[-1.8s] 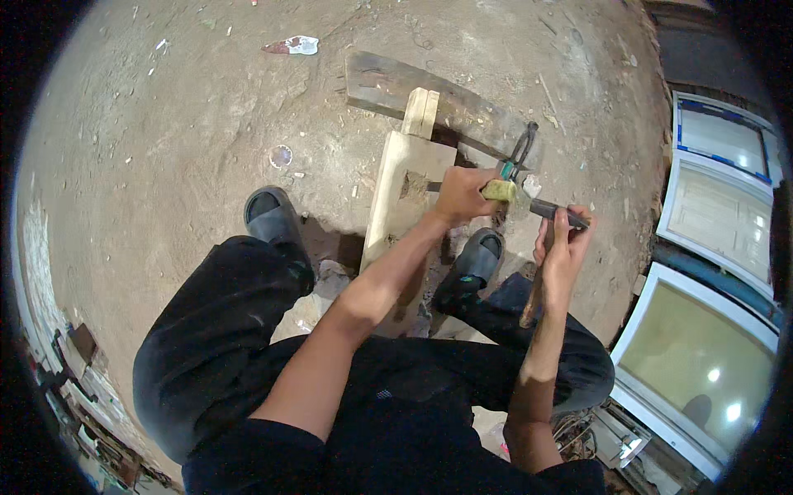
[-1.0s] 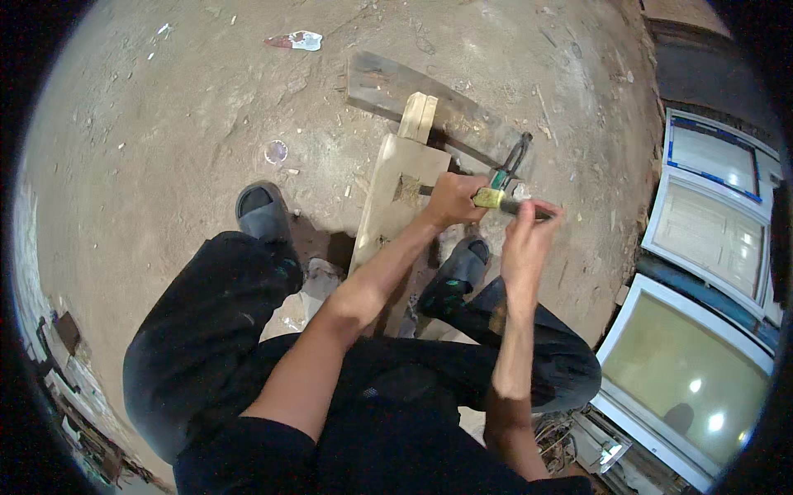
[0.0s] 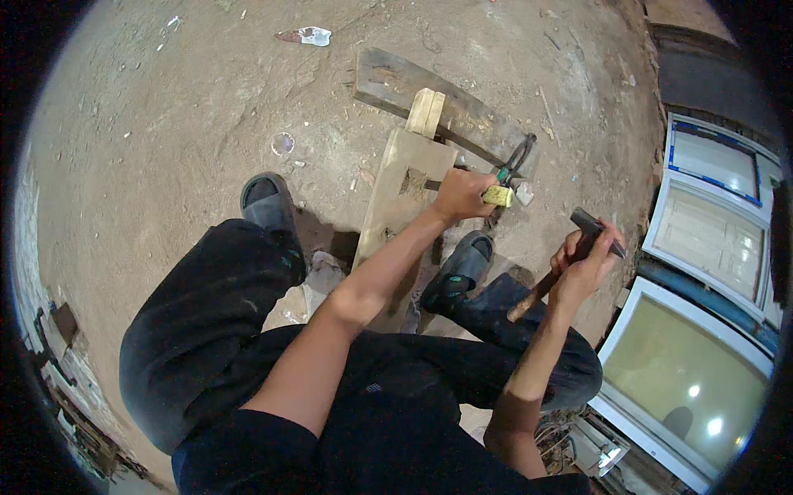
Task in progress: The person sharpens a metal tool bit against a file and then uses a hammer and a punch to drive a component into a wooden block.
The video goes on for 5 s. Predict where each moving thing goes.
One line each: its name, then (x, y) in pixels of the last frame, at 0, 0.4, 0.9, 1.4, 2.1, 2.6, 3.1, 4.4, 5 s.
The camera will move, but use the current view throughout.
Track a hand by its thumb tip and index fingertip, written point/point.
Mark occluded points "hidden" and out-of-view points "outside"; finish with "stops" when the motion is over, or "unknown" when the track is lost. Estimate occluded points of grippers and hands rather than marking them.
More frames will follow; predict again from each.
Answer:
chisel with yellow-green handle: (473, 192) (475, 194) (475, 196) (480, 196) (478, 197) (477, 197) (471, 212) stops
hammer with wooden handle: (566, 262) (559, 252) (559, 255) (512, 254) (553, 251) (528, 254) (528, 266) (512, 281) (521, 278)
left hand: (495, 202)/(489, 191) (495, 205)/(493, 191) (497, 206)/(491, 193) (498, 207)/(492, 194) (501, 210)/(494, 197) (499, 209)/(492, 196) (488, 231)/(492, 214) stops
right hand: (608, 231)/(596, 223) (606, 213)/(589, 206) (590, 222)/(579, 222) (535, 211)/(526, 214) (590, 225)/(574, 223) (562, 213)/(546, 227) (568, 235)/(548, 248) (554, 255)/(536, 261) (555, 246)/(535, 262)

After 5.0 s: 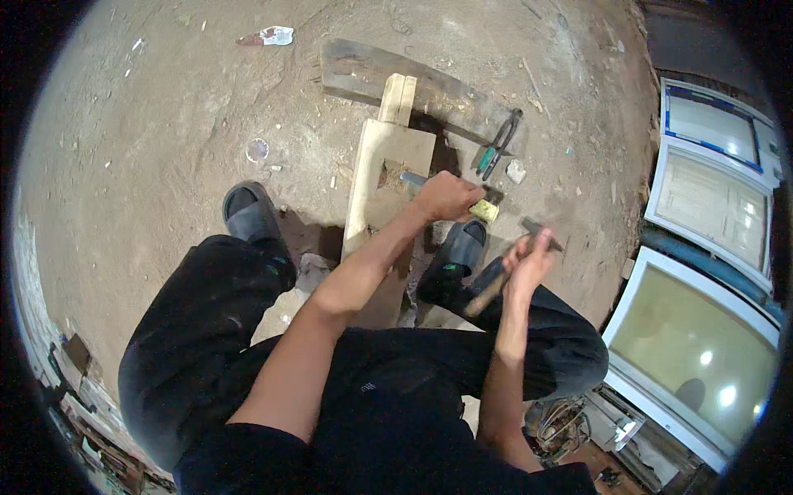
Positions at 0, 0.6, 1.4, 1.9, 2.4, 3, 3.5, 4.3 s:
hammer with wooden handle: (513, 264) (518, 266) (490, 261) (486, 260) (528, 253) (509, 245) (513, 251) (507, 253)
left hand: (470, 215)/(473, 199) (469, 216)/(473, 198) (466, 216)/(474, 199) (464, 212)/(460, 199) (462, 211)/(462, 201) (467, 208)/(467, 196) (463, 213)/(465, 200) (444, 218)/(448, 213)
right hand: (547, 228)/(527, 245) (564, 236)/(544, 242) (524, 219)/(504, 238) (513, 217)/(498, 235) (550, 221)/(552, 216) (509, 218)/(516, 212) (514, 217)/(518, 213) (524, 220)/(522, 216)

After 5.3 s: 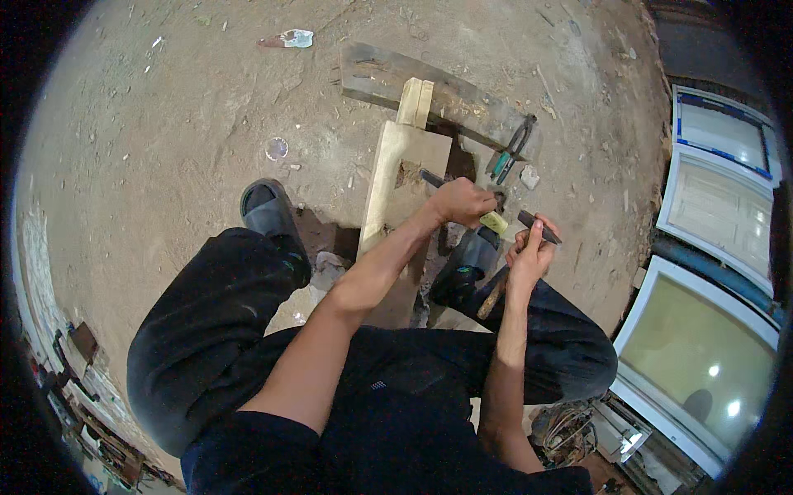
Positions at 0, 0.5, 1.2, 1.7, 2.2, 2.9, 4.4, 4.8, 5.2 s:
chisel with yellow-green handle: (467, 203) (459, 158) (490, 206) (507, 228) (494, 213) (457, 201) (459, 187) (467, 195) (478, 201)
hammer with wooden handle: (517, 260) (520, 264) (521, 264) (521, 268) (521, 267) (510, 267) (457, 213) hidden hidden
left hand: (480, 220)/(486, 206) (466, 176)/(470, 158) (511, 220)/(505, 205) (516, 235)/(513, 218) (504, 222)/(504, 205) (466, 211)/(471, 201) (444, 167)/(447, 137) (447, 164)/(446, 135) (446, 138)/(447, 130)
right hand: (541, 222)/(538, 217) (545, 229)/(542, 224) (546, 229)/(542, 224) (550, 232)/(545, 227) (555, 232)/(547, 229) (564, 249)/(532, 224) (469, 206)/(464, 199) (450, 208)/(449, 205) (453, 209)/(448, 206)

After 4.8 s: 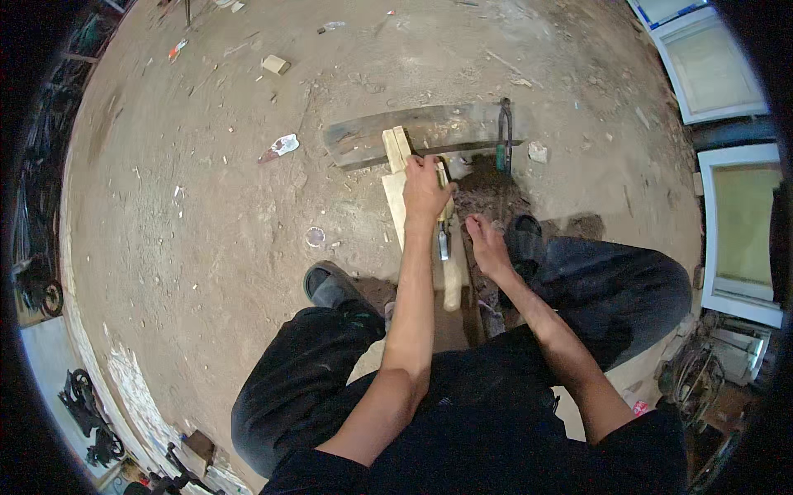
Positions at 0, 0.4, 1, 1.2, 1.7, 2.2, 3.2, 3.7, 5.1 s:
chisel with yellow-green handle: (444, 210) (443, 213) (443, 213) (443, 213) (443, 213) (443, 213) (443, 213) (443, 213) (473, 203)
hammer with wooden handle: hidden hidden hidden hidden hidden hidden (473, 233) hidden (560, 223)
left hand: (450, 185)/(435, 162) (434, 165)/(431, 159) (462, 176)/(456, 142) (460, 176)/(466, 152) (459, 178)/(470, 159) (452, 172)/(465, 160) (402, 433)/(370, 465) (391, 158)/(389, 152) (503, 208)/(492, 192)
right hand: (470, 221)/(472, 218) (472, 221)/(471, 220) (475, 225)/(473, 227) (474, 223)/(472, 225) (473, 223)/(471, 225) (475, 223)/(472, 225) (479, 223)/(471, 225) (486, 221)/(480, 221) (580, 188)/(569, 190)

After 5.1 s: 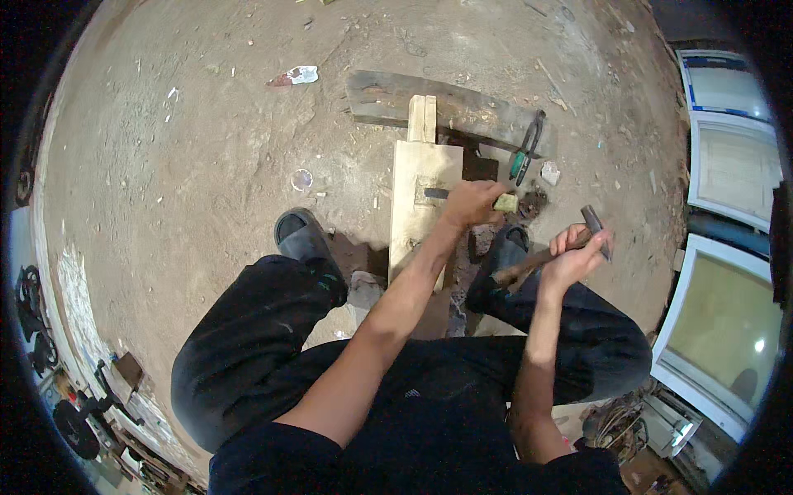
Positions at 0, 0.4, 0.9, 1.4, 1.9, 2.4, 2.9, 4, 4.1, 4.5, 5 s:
chisel with yellow-green handle: (476, 198) (474, 197) (474, 191) (473, 189) (475, 194) (475, 197) (472, 199) (474, 192) (473, 189) (486, 181) (480, 151)
hammer with wooden handle: (560, 250) (541, 251) (548, 247) (513, 245) (535, 246) (526, 251) (526, 247) (534, 251) (534, 249) (546, 243) (598, 230)
left hand: (504, 214)/(500, 195) (501, 209)/(496, 193) (503, 198)/(492, 185) (503, 195)/(493, 181) (502, 201)/(495, 187) (502, 205)/(497, 191) (498, 212)/(497, 195) (495, 208)/(499, 192) (497, 204)/(498, 188) (508, 197)/(513, 176) (497, 169)/(495, 141)
right hand: (592, 226)/(579, 222) (577, 211)/(563, 208) (579, 209)/(567, 200) (518, 212)/(511, 205) (565, 213)/(555, 211) (547, 208)/(541, 206) (548, 208)/(537, 222) (571, 214)/(562, 206) (572, 213)/(562, 205) (579, 203)/(569, 195) (565, 188)/(555, 186)

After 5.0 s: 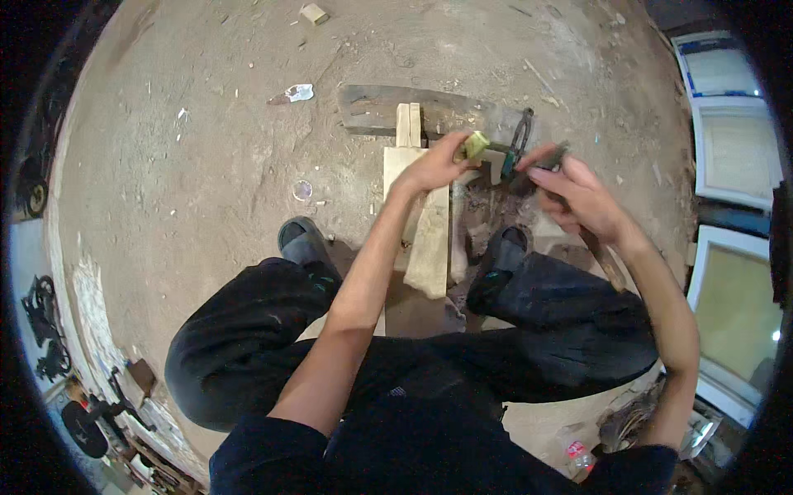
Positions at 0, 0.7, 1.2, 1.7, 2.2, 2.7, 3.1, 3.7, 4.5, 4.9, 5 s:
chisel with yellow-green handle: (463, 151) (412, 158) (409, 153) (414, 159) (419, 158) (416, 153) (417, 161) (423, 163) (421, 155) (429, 163) (429, 158)
hammer with wooden handle: (576, 213) (529, 179) (515, 171) (500, 165) (487, 148) (475, 98) (450, 131) (477, 113) (462, 99) (454, 125) (472, 123)
left hand: (481, 168)/(479, 141) (439, 152)/(432, 166) (445, 146)/(430, 162) (439, 150)/(431, 163) (443, 155)/(436, 164) (446, 146)/(437, 159) (442, 154)/(436, 165) (443, 164)/(439, 172) (442, 154)/(436, 164) (448, 163)/(443, 171) (445, 161)/(440, 169)
right hand: (535, 172)/(528, 173) (484, 148)/(482, 145) (481, 129)/(480, 125) (462, 126)/(459, 124) (460, 134)/(465, 124) (450, 78)/(467, 62) (434, 125)/(445, 99) (450, 99)/(457, 83) (419, 90)/(428, 76) (427, 116)/(435, 104) (439, 111)/(447, 98)

